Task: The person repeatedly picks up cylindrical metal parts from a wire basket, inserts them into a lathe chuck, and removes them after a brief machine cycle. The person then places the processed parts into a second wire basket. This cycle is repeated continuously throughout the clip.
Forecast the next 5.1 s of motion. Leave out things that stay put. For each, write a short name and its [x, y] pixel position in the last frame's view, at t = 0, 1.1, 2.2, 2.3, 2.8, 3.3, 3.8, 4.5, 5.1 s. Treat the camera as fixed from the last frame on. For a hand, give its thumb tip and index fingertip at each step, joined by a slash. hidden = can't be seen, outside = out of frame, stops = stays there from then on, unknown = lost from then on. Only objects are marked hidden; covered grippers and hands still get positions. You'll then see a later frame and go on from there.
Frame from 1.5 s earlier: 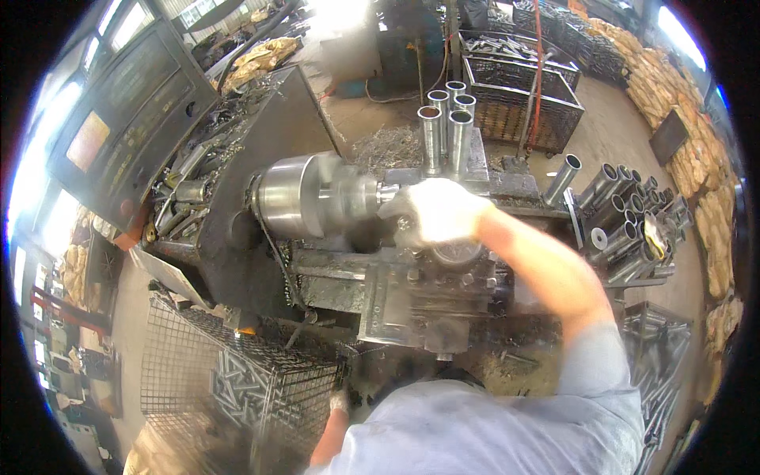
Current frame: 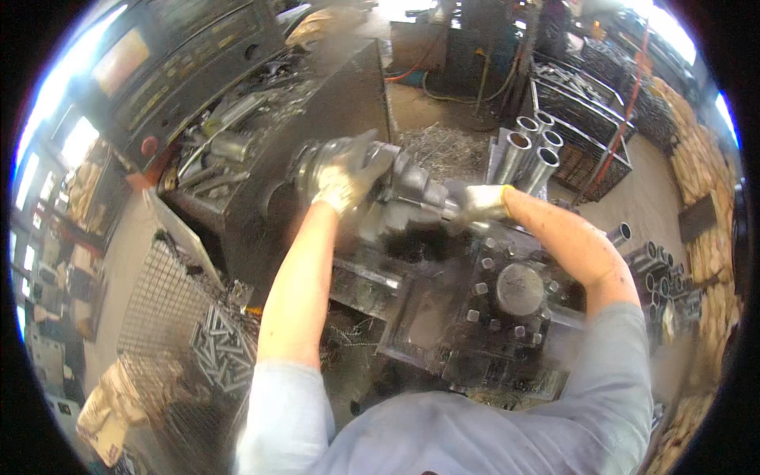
flared steel tube: [449, 207] [420, 370] [479, 366] stops
flared steel tube: [536, 173] [536, 173] [451, 194] [413, 218] [353, 319] [465, 185] [453, 209] stops
steel half sleeve: hidden [387, 343] [362, 250] [362, 243] [338, 320] [477, 192] [431, 204] hidden hidden
steel half sleeve: hidden [406, 335] [406, 335] [406, 335] [407, 314] [475, 181] [432, 198] hidden hidden
left hand: [385, 156]/[367, 131] [381, 315]/[404, 323] [381, 289]/[362, 245] [381, 286]/[357, 239] [329, 278]/[367, 291] [345, 297]/[349, 277] [242, 313]/[253, 315] [208, 261]/[199, 253] [232, 209]/[214, 193]
right hand: [448, 229]/[447, 212] [421, 389]/[431, 364] [471, 230]/[478, 206] [443, 262]/[445, 233] [410, 322]/[422, 307] [494, 213]/[493, 168] [465, 235]/[473, 220] [583, 284]/[588, 268] [535, 404]/[545, 389]

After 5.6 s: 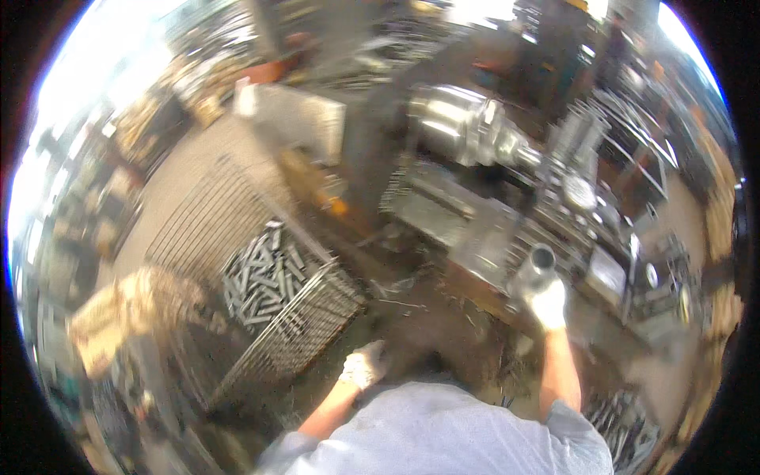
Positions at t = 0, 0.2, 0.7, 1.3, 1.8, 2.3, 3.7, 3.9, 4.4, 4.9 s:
flared steel tube: [533, 268] [411, 332] outside outside outside outside outside outside outside outside
flared steel tube: hidden hidden outside outside outside outside outside [212, 405] hidden hidden
left hand: [391, 355]/[384, 345] [353, 388]/[345, 379] outside outside outside outside outside outside outside outside
right hand: [514, 282]/[527, 274] [409, 330]/[418, 319] [270, 474]/[262, 463] [190, 472]/[190, 473] outside outside outside/[253, 473] [222, 398]/[214, 386] outside outside

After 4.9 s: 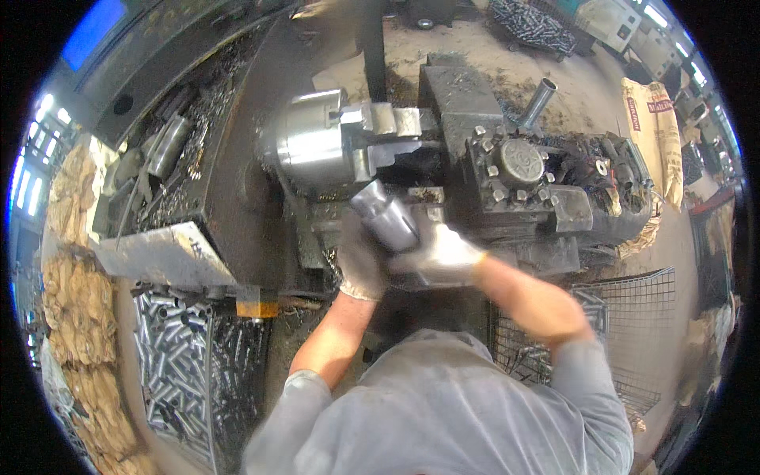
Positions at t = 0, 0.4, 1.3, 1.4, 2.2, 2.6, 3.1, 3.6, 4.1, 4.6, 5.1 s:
flared steel tube: [382, 214] [454, 109] [421, 120] [429, 125] [429, 125] [429, 125] hidden hidden hidden hidden hidden
dark steel half sleeve: [386, 233] [455, 119] hidden hidden hidden hidden hidden hidden hidden hidden hidden
dark steel half sleeve: [400, 222] [453, 110] hidden hidden hidden hidden hidden hidden hidden hidden hidden
left hand: [333, 206]/[371, 195] [387, 88]/[374, 65] [254, 326]/[261, 325] [253, 326]/[260, 321] [242, 65]/[211, 32] [340, 206]/[317, 184] outside outside outside [208, 424]/[204, 429] [210, 406]/[213, 413]
right hand: [402, 251]/[418, 220] [477, 121]/[463, 97] [430, 131]/[414, 104] [449, 116]/[438, 90] [485, 283]/[478, 265] [451, 306]/[442, 292] [354, 431]/[349, 426] [347, 471]/[345, 465] [259, 428]/[258, 423] [169, 334]/[171, 322] [177, 322]/[178, 312]

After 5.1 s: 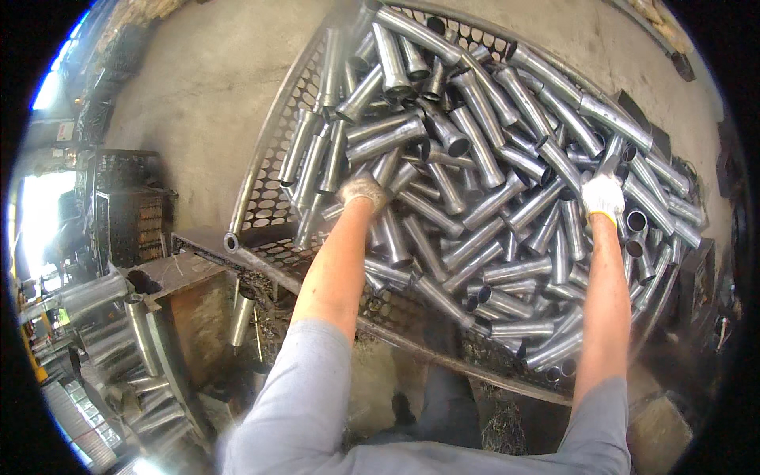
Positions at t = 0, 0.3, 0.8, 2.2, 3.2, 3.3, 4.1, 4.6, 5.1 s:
flared steel tube: [395, 184] [381, 264] outside outside outside outside outside outside outside
flared steel tube: [613, 160] [608, 264] outside [160, 455] stops
left hand: [392, 197]/[370, 190] [376, 299]/[351, 282] outside outside outside outside outside outside outside
right hand: [590, 174]/[604, 180] [587, 230]/[578, 220] outside/[266, 460] outside outside outside outside outside outside

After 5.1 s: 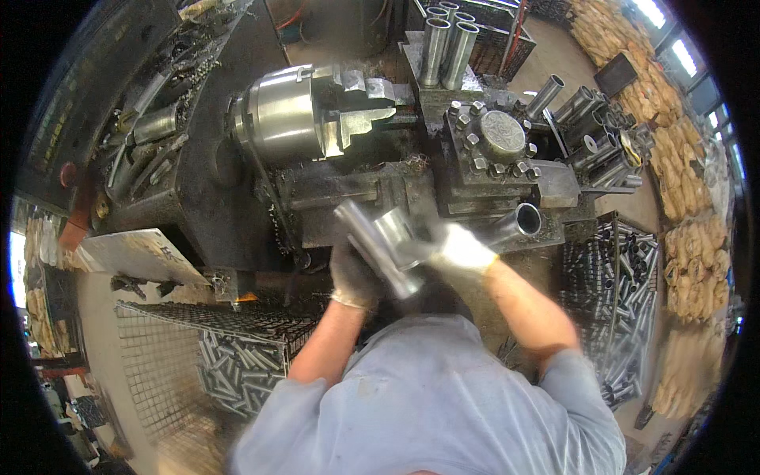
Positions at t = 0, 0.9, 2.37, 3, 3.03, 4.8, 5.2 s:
flared steel tube: [512, 228] [512, 228] [512, 228] [500, 235] [498, 244] outside outside
flared steel tube: [376, 248] [404, 105] [410, 101] [410, 101] [410, 101] hidden hidden
steel half sleeve: [366, 255] [379, 113] hidden hidden hidden hidden hidden
steel half sleeve: [397, 235] [377, 108] hidden hidden hidden hidden hidden
left hand: [329, 227]/[369, 215] [299, 307]/[304, 303] [119, 135]/[92, 121] [376, 401]/[372, 402] [380, 411]/[377, 412] outside outside
right hand: [404, 245]/[410, 230] [426, 128]/[421, 111] [581, 235]/[581, 224] [487, 242]/[493, 228] [484, 247]/[488, 230] outside outside

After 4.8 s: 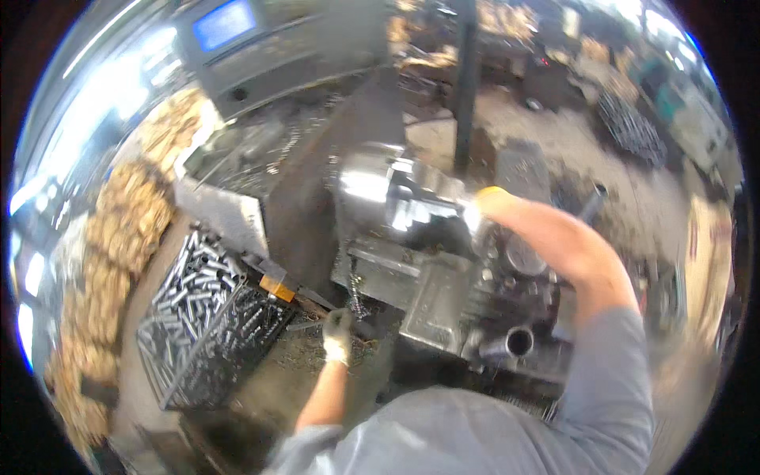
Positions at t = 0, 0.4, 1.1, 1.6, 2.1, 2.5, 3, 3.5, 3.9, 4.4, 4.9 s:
flared steel tube: [457, 210] [457, 210] [461, 212] [596, 160] [441, 333] [437, 332] [457, 365] hidden hidden hidden hidden
flared steel tube: [506, 346] [506, 346] [506, 346] [506, 346] [506, 346] [506, 346] [506, 346] [510, 344] [381, 310] [417, 261] [474, 202]
dark steel half sleeve: hidden hidden hidden [599, 187] [425, 335] [425, 335] [419, 316] [413, 337] [375, 315] [417, 286] [480, 210]
dark steel half sleeve: hidden hidden hidden [605, 189] [444, 342] [436, 292] [440, 289] [440, 289] [434, 297] [432, 284] [482, 202]
left hand: [343, 313]/[343, 314] [353, 324]/[344, 308] [391, 185]/[383, 152] [398, 183]/[392, 149] [484, 258]/[487, 259] [439, 287]/[449, 287] [410, 287]/[427, 290] [410, 302]/[431, 322] [386, 284]/[402, 295] [409, 269]/[425, 269] [325, 311]/[329, 310]
right hand: [476, 245]/[479, 233] [535, 209]/[538, 207] [477, 231]/[484, 220] [576, 199]/[602, 173] [405, 358]/[423, 333] [420, 360]/[430, 340] [452, 411]/[469, 402] [504, 371]/[539, 349] [436, 327]/[454, 305] [405, 296]/[430, 268] [493, 228]/[489, 208]

